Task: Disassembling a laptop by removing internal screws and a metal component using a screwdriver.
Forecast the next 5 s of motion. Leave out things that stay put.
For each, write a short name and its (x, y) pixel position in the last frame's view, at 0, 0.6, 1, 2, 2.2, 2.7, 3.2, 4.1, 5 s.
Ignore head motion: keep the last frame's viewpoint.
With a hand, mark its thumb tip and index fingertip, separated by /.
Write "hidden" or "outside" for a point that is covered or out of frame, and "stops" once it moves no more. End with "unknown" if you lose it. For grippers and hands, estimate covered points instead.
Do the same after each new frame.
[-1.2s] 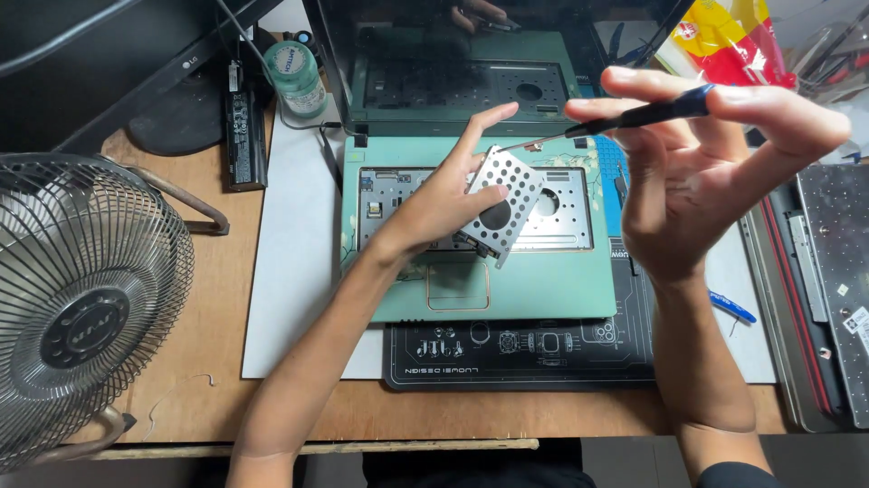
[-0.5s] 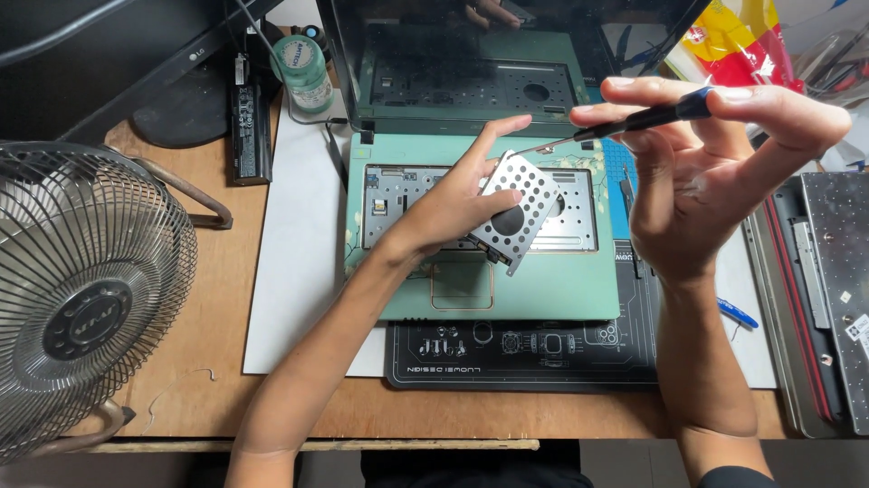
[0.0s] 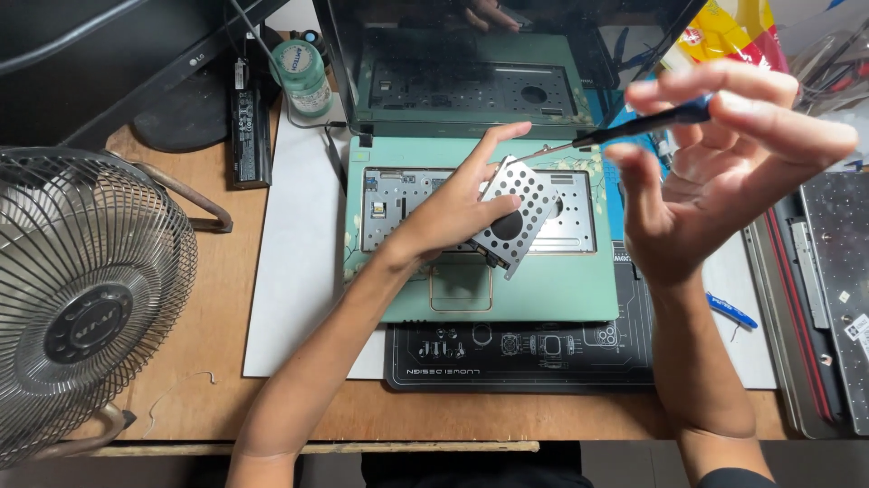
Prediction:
perforated metal hard drive caddy: (512, 216) (509, 217) (511, 219) (506, 211) (492, 183) (515, 209) (513, 206) (505, 192) (490, 168)
black screwdriver with blue cap: (618, 131) (616, 115) (630, 124) (647, 99) (650, 114) (602, 126) (592, 123) (570, 168) (681, 90)
left hand: (518, 199)/(531, 125) (518, 198)/(531, 125) (518, 202)/(536, 125) (511, 195)/(529, 124) (496, 165)/(520, 165) (555, 221)/(549, 215) (550, 219)/(542, 212) (526, 179)/(528, 184) (509, 162)/(506, 164)
right hand: (622, 142)/(734, 110) (665, 105)/(730, 87) (679, 100)/(754, 85) (670, 71)/(801, 48) (680, 59)/(799, 9) (587, 100)/(662, 31) (591, 98)/(641, 30) (574, 115)/(606, 43) (720, 71)/(853, 36)

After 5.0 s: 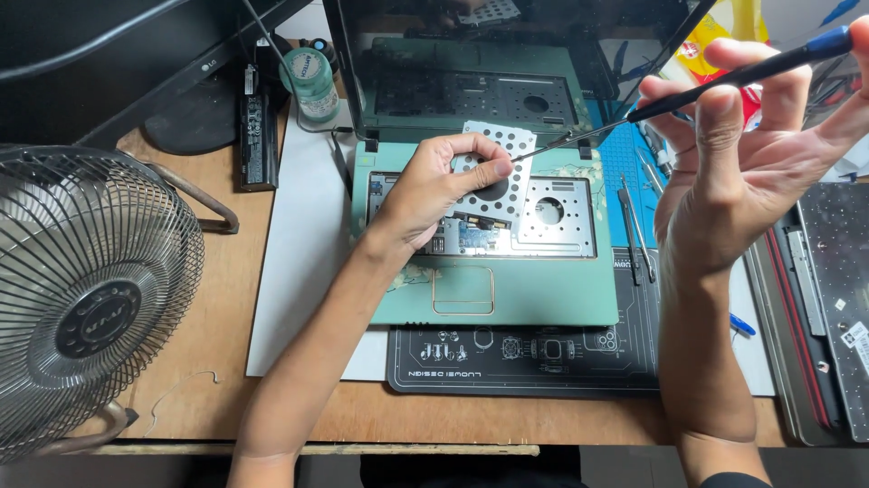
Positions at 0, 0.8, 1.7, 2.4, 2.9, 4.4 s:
perforated metal hard drive caddy: (494, 172) (482, 165) (501, 180) (498, 182) (494, 180) (470, 174)
black screwdriver with blue cap: (679, 99) (634, 149) (579, 190) (562, 176) (560, 175) (569, 222)
left hand: (513, 166)/(510, 168) (482, 148)/(501, 130) (495, 158)/(496, 108) (488, 164)/(496, 121) (484, 161)/(491, 120) (462, 154)/(455, 107)
right hand: (716, 81)/(841, 48) (659, 135)/(751, 112) (591, 183)/(683, 177) (601, 172)/(655, 149) (602, 162)/(662, 146) (599, 221)/(621, 205)

